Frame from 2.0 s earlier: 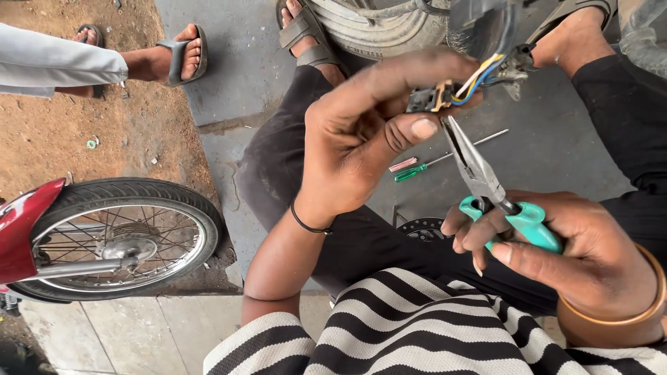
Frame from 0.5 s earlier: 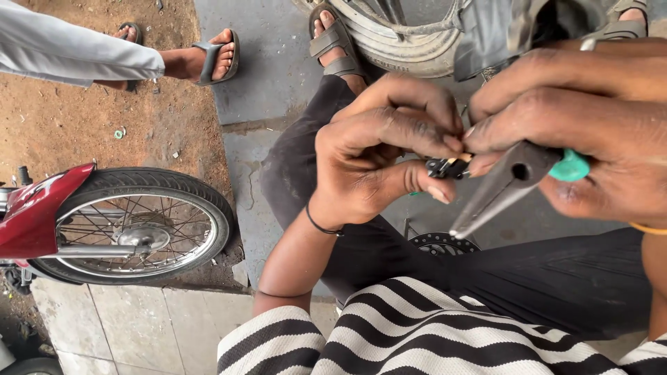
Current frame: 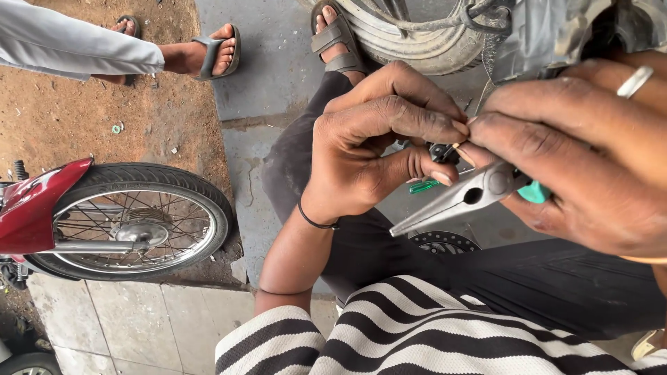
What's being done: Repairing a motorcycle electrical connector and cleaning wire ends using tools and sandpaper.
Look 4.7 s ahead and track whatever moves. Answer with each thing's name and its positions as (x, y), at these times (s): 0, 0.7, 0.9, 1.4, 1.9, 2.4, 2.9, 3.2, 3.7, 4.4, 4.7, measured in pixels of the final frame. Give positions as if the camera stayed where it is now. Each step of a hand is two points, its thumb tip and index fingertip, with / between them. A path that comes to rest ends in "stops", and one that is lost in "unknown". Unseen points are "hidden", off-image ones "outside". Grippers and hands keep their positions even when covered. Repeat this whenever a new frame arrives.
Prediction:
teal-handled needle-nose pliers: (488, 187) (480, 198) (490, 185) (560, 166) (588, 124) (624, 128) (420, 178) (421, 158) (446, 153) stops
black plastic connector housing: (442, 153) (449, 145) (448, 134) (463, 120) (460, 115) (460, 113) (459, 86) (431, 92) (409, 96) (395, 99) (409, 117)
cream contact plate with wires: (461, 152) (470, 139) (468, 128) (488, 112) (542, 104) (558, 82) (520, 67) stops
pink rolled sandpaper: (419, 166) (419, 166) (419, 166) (419, 166) (419, 166) (419, 166) (419, 166) (419, 166) (419, 166) (416, 151) (438, 136)
left hand: (455, 173)/(458, 132) (461, 162)/(468, 128) (453, 148)/(469, 105) (468, 144)/(483, 90) (457, 132)/(477, 87) (436, 92)/(444, 51) (447, 72)/(447, 39) (427, 85)/(423, 100) (437, 99)/(421, 129) (403, 103)/(395, 88) (417, 121)/(407, 113)
right hand: (475, 172)/(471, 129) (473, 164)/(495, 124) (485, 155)/(498, 110) (514, 161)/(520, 99) (566, 113)/(564, 85) (558, 92)/(585, 54) (419, 170)/(420, 163) (426, 165)/(432, 155) (445, 150)/(452, 138) (428, 140)/(432, 144) (443, 133)/(449, 136)

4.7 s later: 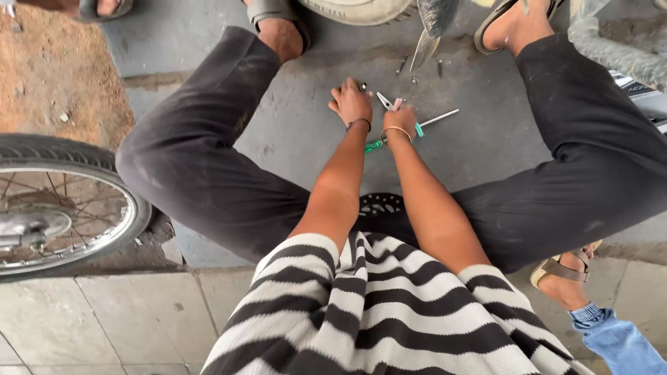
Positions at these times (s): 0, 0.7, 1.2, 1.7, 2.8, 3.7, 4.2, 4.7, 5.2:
black plastic connector housing: (362, 87) (344, 122) stops
cream contact plate with wires: (514, 7) (514, 7) (499, 50) (639, 113) (586, 98) (594, 72) (578, 59) (543, 67) (560, 40)
pink rolled sandpaper: (397, 104) (383, 114) hidden hidden hidden hidden hidden outside hidden
left hand: (370, 92)/(360, 82) (375, 36)/(350, 45) (463, 84)/(487, 29) (589, 136)/(653, 95) (552, 113)/(594, 67) (573, 98)/(618, 63) (564, 95)/(607, 66) (524, 75)/(576, 53) (536, 57)/(610, 28)
right hand: (395, 105)/(401, 109) (381, 105)/(386, 116) (433, 168)/(445, 149) (599, 193)/(630, 158) (594, 125)/(610, 137) (638, 135)/(642, 133) outside outside (547, 150)/(567, 147)

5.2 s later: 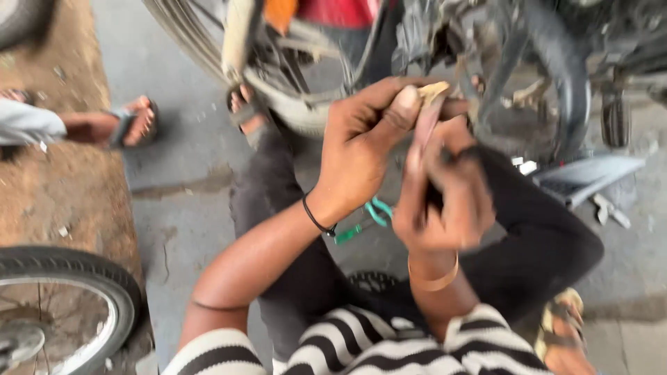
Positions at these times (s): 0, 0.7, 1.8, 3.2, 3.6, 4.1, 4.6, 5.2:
cream contact plate with wires: (434, 92) (435, 94) (438, 102) (421, 113) (436, 115) (426, 109) (417, 96) (428, 120)
pink rolled sandpaper: (426, 125) (460, 82) (465, 80) (439, 162) (446, 138) (474, 168) (483, 149) (496, 200)
left hand: (417, 93)/(449, 82) (412, 100)/(432, 95) (414, 112)/(430, 116) (389, 118)/(429, 107) (407, 131)/(445, 110) (411, 122)/(425, 89) (407, 112)/(418, 80) (412, 137)/(433, 115)
right hand: (442, 139)/(450, 135) (454, 103)/(463, 104) (453, 112)/(460, 111) (447, 167)/(448, 148) (451, 144)/(450, 149) (503, 160)/(465, 136) (507, 159)/(502, 115) (478, 198)/(481, 175)

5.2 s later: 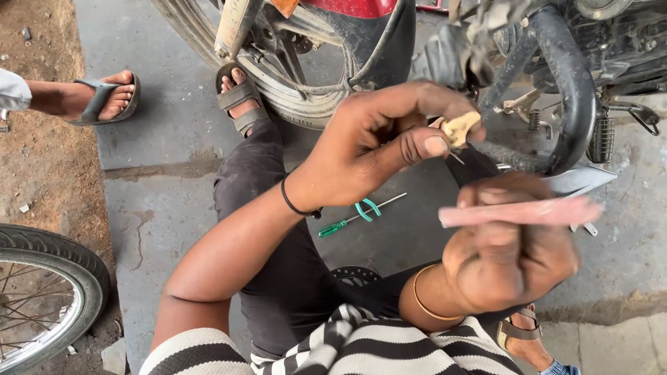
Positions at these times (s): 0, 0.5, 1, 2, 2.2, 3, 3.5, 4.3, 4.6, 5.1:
cream contact plate with wires: (460, 128) (471, 144) (459, 132) (461, 131) (460, 135) (445, 126) (446, 126) (447, 125) (444, 125) (456, 125)
pink rolled sandpaper: (518, 214) (468, 181) (456, 164) (476, 142) (482, 126) (459, 178) (465, 129) (435, 159) (440, 157) (473, 193)
left hand: (443, 144)/(464, 124) (449, 148)/(472, 131) (441, 139)/(442, 140) (445, 143)/(442, 143) (439, 143)/(438, 137) (418, 130)/(430, 125) (430, 136)/(435, 134) (431, 133)/(438, 128) (423, 122)/(427, 121) (432, 139)/(459, 110)
right hand: (500, 211)/(503, 188) (458, 190)/(447, 178) (458, 171)/(486, 139) (469, 164)/(495, 133) (478, 140)/(479, 114) (460, 184)/(483, 143) (462, 161)/(490, 130) (449, 163)/(471, 139) (439, 164)/(461, 140) (483, 192)/(495, 163)

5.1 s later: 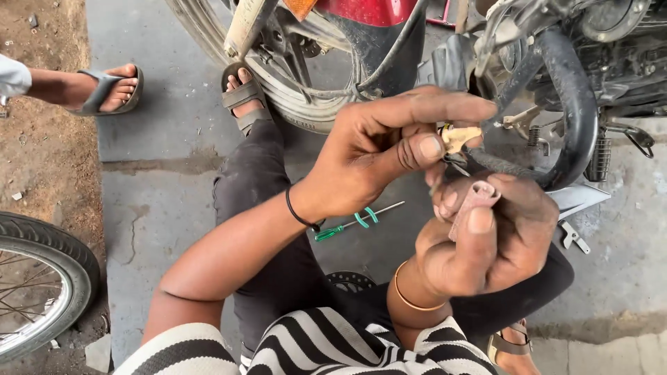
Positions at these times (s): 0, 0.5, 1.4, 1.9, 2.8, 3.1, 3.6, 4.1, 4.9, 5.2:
cream contact plate with wires: (460, 138) (455, 147) (454, 147) (444, 136) (444, 137) (451, 152) (456, 147) (454, 155) (449, 142) (452, 152)
pink rolled sandpaper: (474, 205) (446, 194) (456, 169) (453, 167) (447, 163) (473, 181) (470, 153) (473, 151) (474, 127) (476, 135)
left hand: (435, 151)/(463, 123) (441, 160)/(470, 131) (442, 159)/(465, 130) (436, 147)/(458, 125) (430, 147)/(452, 125) (436, 164)/(460, 139) (449, 164)/(464, 128) (442, 165)/(438, 158) (435, 156)/(436, 146) (438, 163)/(437, 157)
right hand: (484, 205)/(497, 177) (466, 183)/(477, 175) (457, 163)/(481, 152) (464, 147)/(472, 143) (456, 165)/(471, 151) (492, 171)/(502, 170) (479, 165)/(487, 172) (490, 154)/(491, 162) (487, 130)/(496, 148) (482, 147)/(488, 154)

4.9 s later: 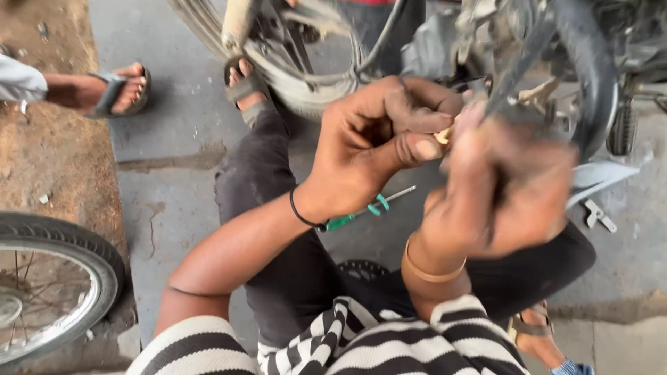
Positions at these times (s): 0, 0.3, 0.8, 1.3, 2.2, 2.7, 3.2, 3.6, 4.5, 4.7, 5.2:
cream contact plate with wires: (444, 135) (448, 145) (451, 149) (451, 139) (447, 146) (454, 150) stops
pink rolled sandpaper: (468, 120) (471, 128) (472, 137) (474, 127) (493, 183) (463, 165) (459, 173) (463, 163) (462, 165) (458, 162) (466, 180)
left hand: (430, 150)/(431, 140) (434, 157)/(434, 151) (437, 156)/(433, 158) (432, 146)/(436, 142) (423, 158)/(455, 133) (433, 161)/(455, 128) (434, 159)/(455, 131) (442, 157)/(460, 129) (445, 157)/(459, 127) (444, 158)/(464, 124) (439, 147)/(457, 121)
right hand: (482, 122)/(491, 140) (478, 139)/(483, 146) (476, 140)/(477, 148) (478, 151)/(479, 158) (485, 187)/(503, 164) (471, 170)/(485, 156) (461, 166)/(471, 161) (470, 165)/(478, 160) (469, 172)/(478, 165) (468, 165)/(475, 159) (484, 170)/(480, 156)

